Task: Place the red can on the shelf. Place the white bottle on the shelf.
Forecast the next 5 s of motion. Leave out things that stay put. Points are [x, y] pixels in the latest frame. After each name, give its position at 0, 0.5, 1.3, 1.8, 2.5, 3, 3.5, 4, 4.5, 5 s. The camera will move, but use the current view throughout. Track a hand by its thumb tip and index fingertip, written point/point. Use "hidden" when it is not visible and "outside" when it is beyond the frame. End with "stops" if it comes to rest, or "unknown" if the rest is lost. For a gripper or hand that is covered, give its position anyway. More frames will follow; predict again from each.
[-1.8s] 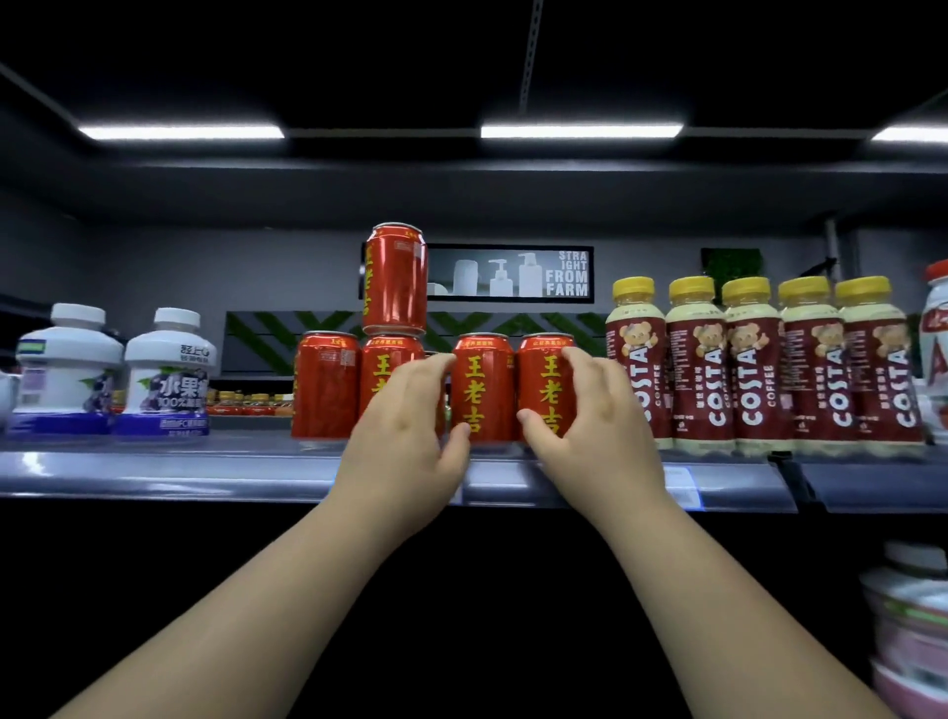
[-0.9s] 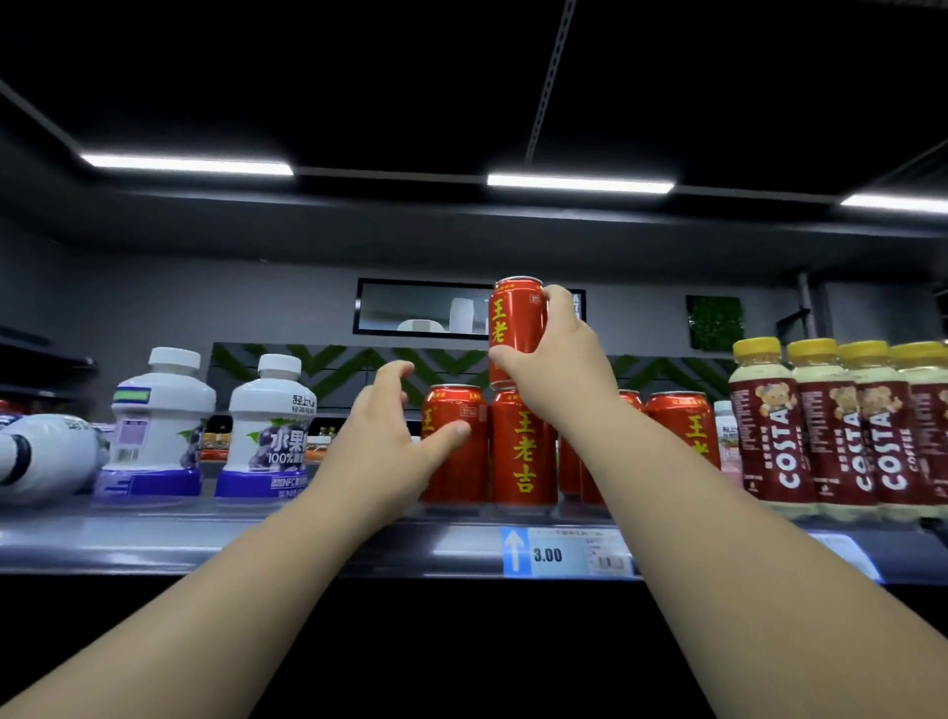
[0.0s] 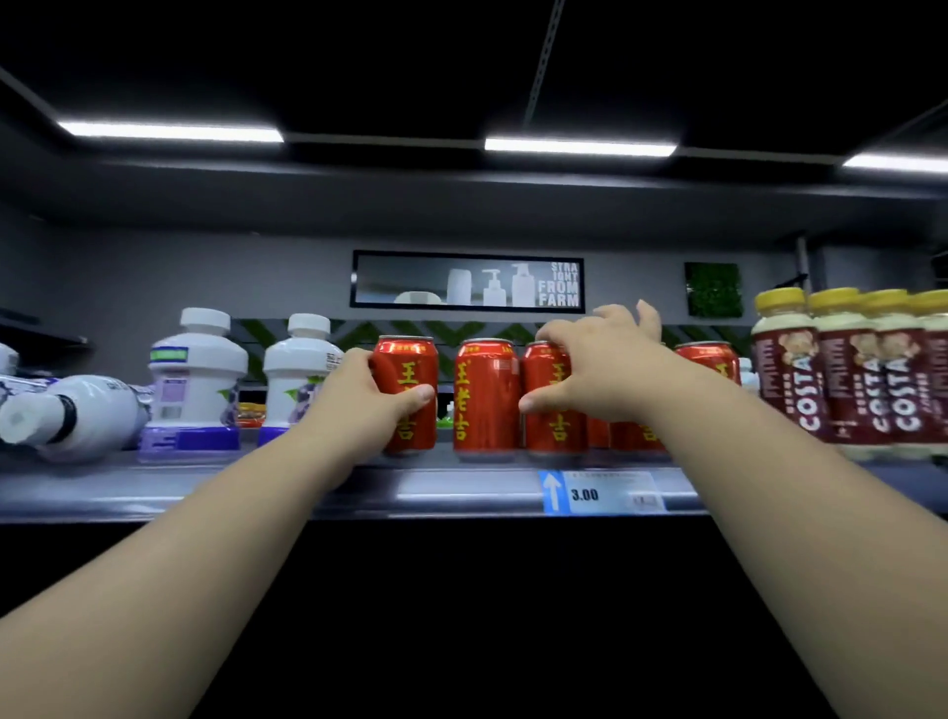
red drink can: [404, 391] [448, 396] stops
white grape juice bottle: [301, 378] [301, 378] [301, 378] [301, 378] [301, 378] [301, 378] [308, 386] [315, 382] stops
white grape juice bottle: [195, 383] [195, 383] [195, 383] [195, 383] [195, 383] [195, 383] [205, 378] [228, 381] [238, 380] [238, 378]
left hand: [434, 383]/[393, 364] [478, 390]/[435, 379] [486, 411]/[429, 374] [664, 449]/[638, 380] [502, 481]/[450, 423] [230, 422]/[212, 366] [252, 418]/[209, 335] [262, 427]/[188, 331] [265, 447]/[230, 375] [268, 430]/[218, 376]
right hand: [509, 397]/[535, 336] [535, 405]/[559, 342] [539, 413]/[564, 317] [652, 451]/[675, 370] [586, 481]/[583, 411] [294, 422]/[315, 364] [275, 415]/[369, 343] [260, 423]/[359, 347] [282, 421]/[364, 358] [271, 428]/[362, 334]

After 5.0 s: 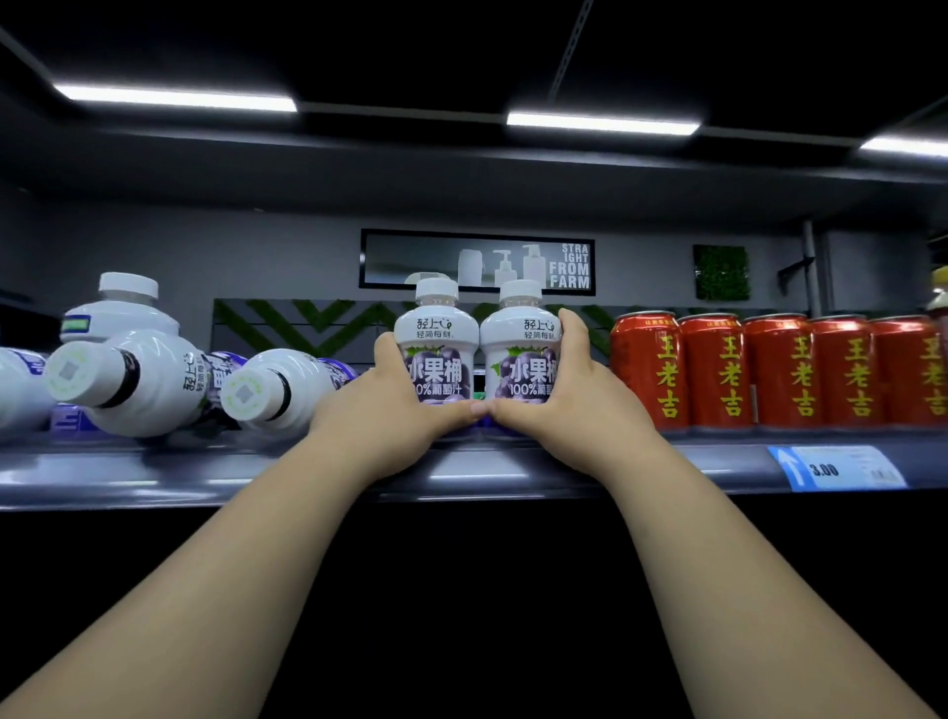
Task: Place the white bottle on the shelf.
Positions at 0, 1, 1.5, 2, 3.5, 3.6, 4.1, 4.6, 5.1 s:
white grape juice bottle: [520, 353] [533, 354] stops
white grape juice bottle: [437, 351] [451, 352] stops
white grape juice bottle: [284, 391] [284, 391] [284, 391] [284, 391] [337, 356] [354, 356] [365, 357] [384, 357] [386, 357]
left hand: [491, 405]/[403, 350] [484, 402]/[418, 338] [446, 387]/[410, 314] [196, 395]/[176, 338] [399, 381]/[292, 296] [404, 380]/[300, 301] [406, 387]/[331, 331] [404, 384]/[338, 301] [134, 382]/[128, 300]
right hand: [486, 402]/[559, 305] [504, 401]/[583, 301] [523, 387]/[583, 298] [261, 429]/[326, 336] [512, 378]/[527, 315] [519, 395]/[543, 319] [517, 396]/[557, 312] [534, 396]/[569, 318] [230, 427]/[264, 321]

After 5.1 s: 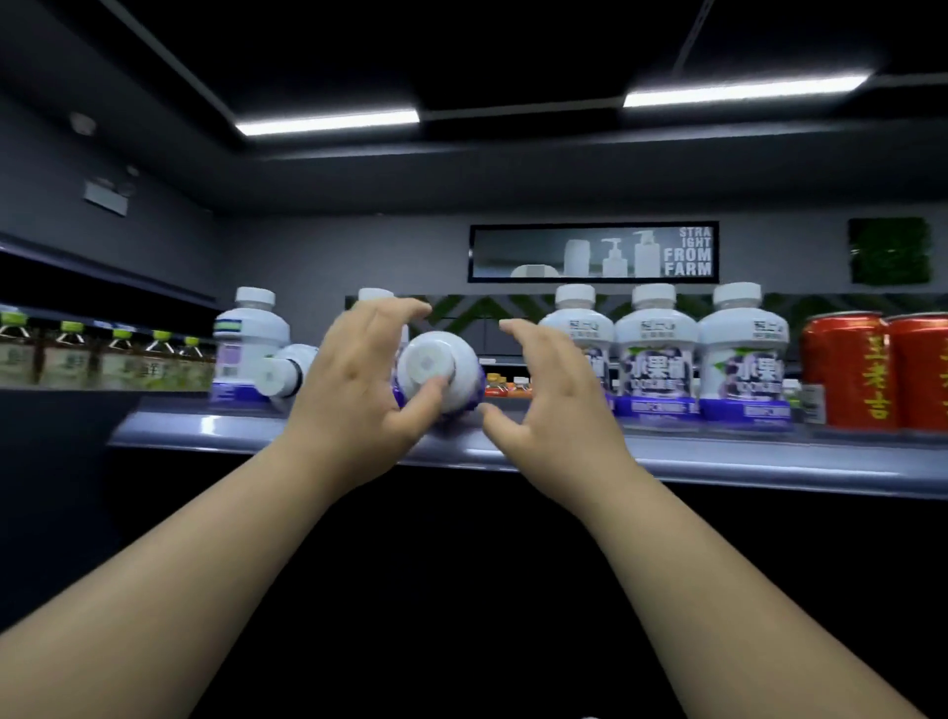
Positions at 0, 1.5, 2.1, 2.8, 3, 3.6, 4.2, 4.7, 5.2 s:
white grape juice bottle: [438, 372] [460, 352] [467, 352] [472, 352] [477, 352] [500, 352] stops
white grape juice bottle: [376, 329] [384, 348] [401, 351] [402, 351] [407, 350] [428, 351] stops
left hand: [438, 373]/[425, 314] [417, 374]/[373, 296] [411, 362]/[367, 283] [427, 367]/[368, 303] [424, 363]/[375, 310] [440, 362]/[399, 319] [509, 388]/[513, 331] [487, 407]/[470, 356] [243, 377]/[216, 319]
right hand: [484, 408]/[502, 326] [416, 378]/[499, 322] [419, 380]/[503, 313] [429, 381]/[500, 299] [436, 383]/[499, 303] [514, 386]/[572, 333] [524, 395]/[562, 320] [524, 392]/[568, 321] [279, 381]/[326, 312]

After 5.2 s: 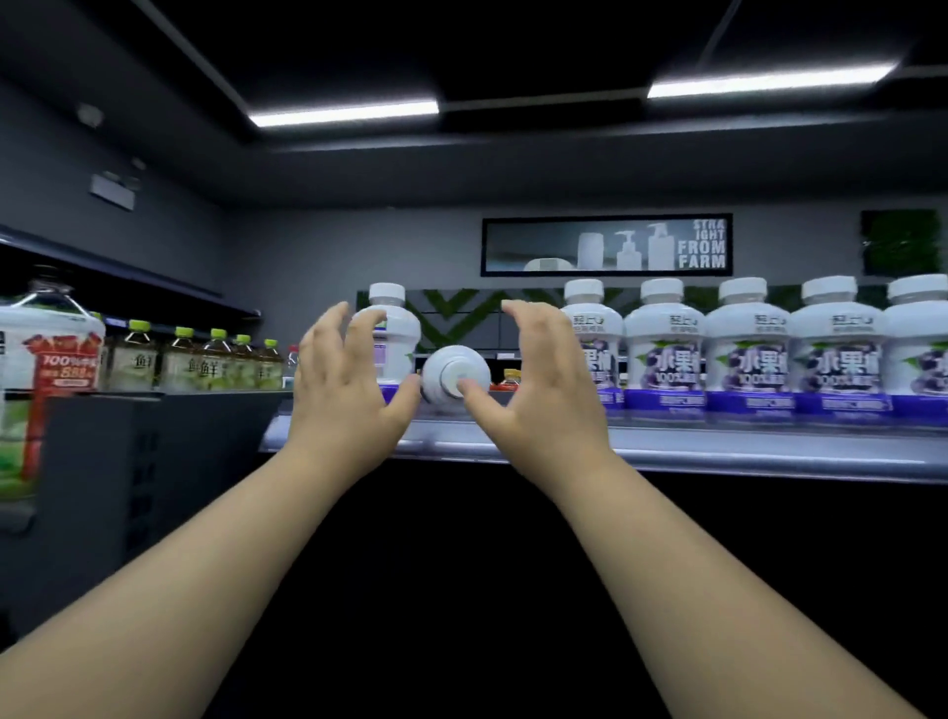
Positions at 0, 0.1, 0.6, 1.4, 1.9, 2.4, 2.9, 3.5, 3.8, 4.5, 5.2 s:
white grape juice bottle: [455, 378] [452, 376] [464, 367] [466, 348] [461, 346] [454, 345] [462, 347] [507, 345] stops
white grape juice bottle: [385, 341] [385, 341] [381, 343] [380, 348] [383, 346] [380, 345] [383, 346] [392, 344] [434, 345] stops
left hand: [413, 378]/[375, 317] [400, 371]/[357, 311] [402, 357]/[347, 321] [395, 358]/[354, 338] [394, 371]/[356, 347] [402, 376]/[355, 355] [404, 381]/[359, 354] [409, 382]/[379, 366] [449, 385]/[418, 364] [498, 424]/[496, 370] [612, 512]/[572, 431]
right hand: [466, 382]/[507, 309] [432, 372]/[484, 311] [446, 359]/[479, 350] [419, 366]/[493, 327] [417, 368]/[496, 331] [405, 361]/[493, 317] [424, 374]/[504, 312] [440, 402]/[513, 324] [480, 401]/[562, 334] [511, 424]/[564, 358] [680, 513]/[696, 423]

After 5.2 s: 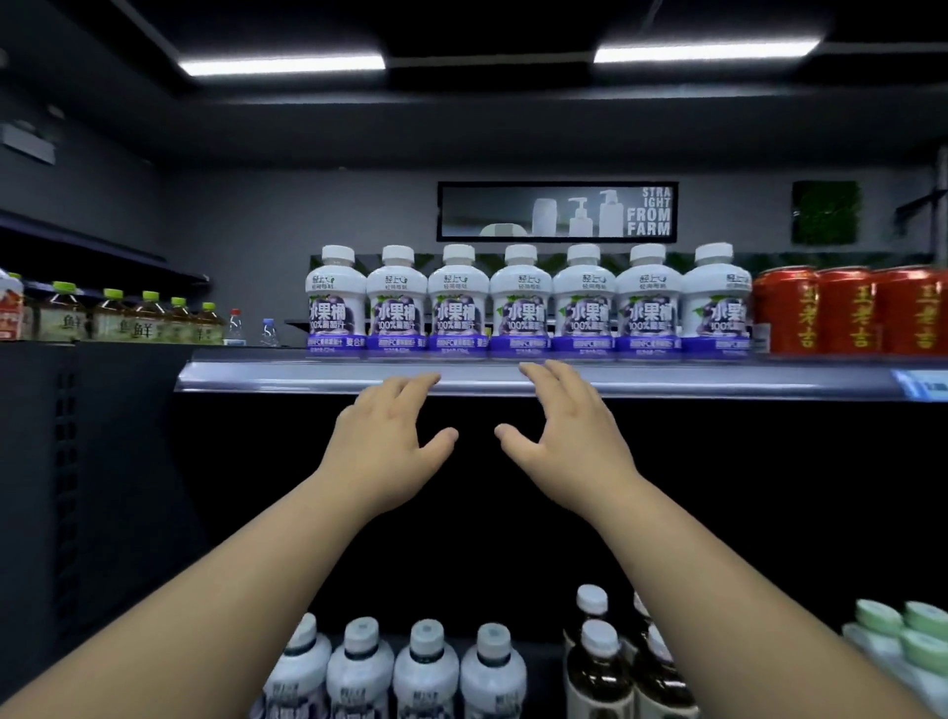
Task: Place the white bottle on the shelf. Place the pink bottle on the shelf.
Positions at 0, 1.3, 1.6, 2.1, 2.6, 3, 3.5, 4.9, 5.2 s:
left hand: [452, 425]/[432, 368] outside unknown

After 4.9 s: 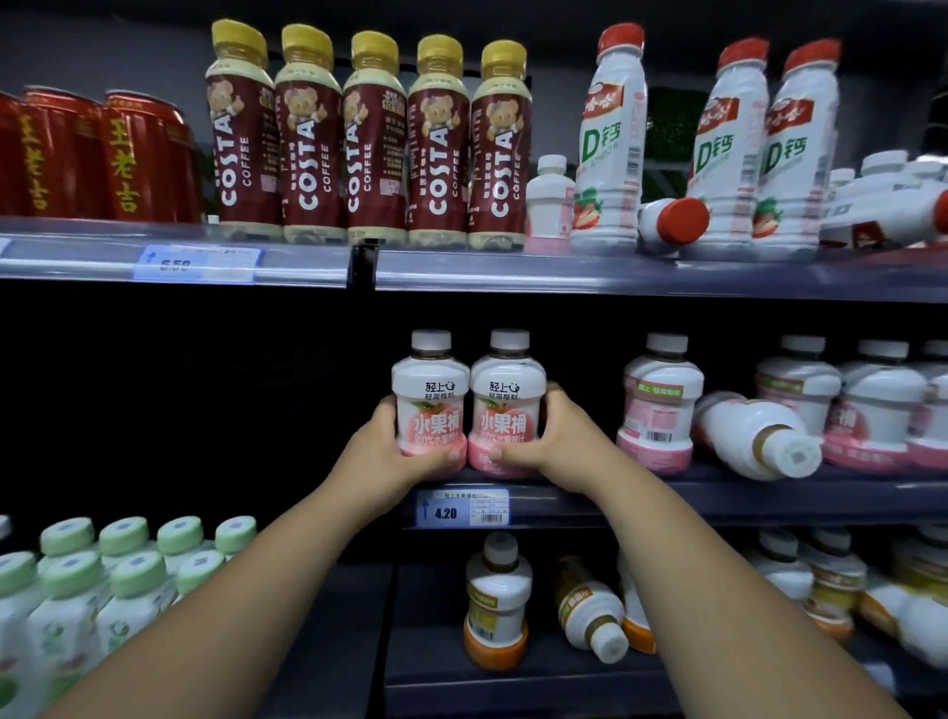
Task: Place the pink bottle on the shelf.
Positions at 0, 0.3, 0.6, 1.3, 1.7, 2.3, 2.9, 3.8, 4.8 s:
pink peach juice bottle: [661, 405] [661, 405] [661, 405] [636, 404] [613, 402] [614, 404] [597, 406] stops
pink peach juice bottle: [754, 436] [754, 436] [754, 436] [759, 414] [687, 404] [689, 404] [654, 405] stops
pink peach juice bottle: [795, 391] [795, 391] [795, 391] [795, 391] [795, 391] [795, 391] [795, 391] [801, 401] [749, 402]
pink peach juice bottle: [874, 408] [874, 408] [874, 408] [874, 408] [874, 408] [874, 408] [874, 408] [878, 406] [810, 404]
left hand: [467, 461]/[426, 411] [480, 429]/[402, 355] [662, 414]/[611, 345] [677, 420]/[603, 374] [655, 429]/[587, 379] [644, 441]/[582, 383] [618, 431]/[588, 373] [847, 427]/[748, 372] [789, 436]/[700, 369]
right hand: [488, 459]/[520, 405] [512, 465]/[543, 367] [691, 417]/[724, 331] [756, 434]/[827, 390] [692, 429]/[715, 380] [683, 445]/[715, 383] [652, 464]/[673, 374] [855, 437]/[914, 374] [813, 453]/[846, 371]

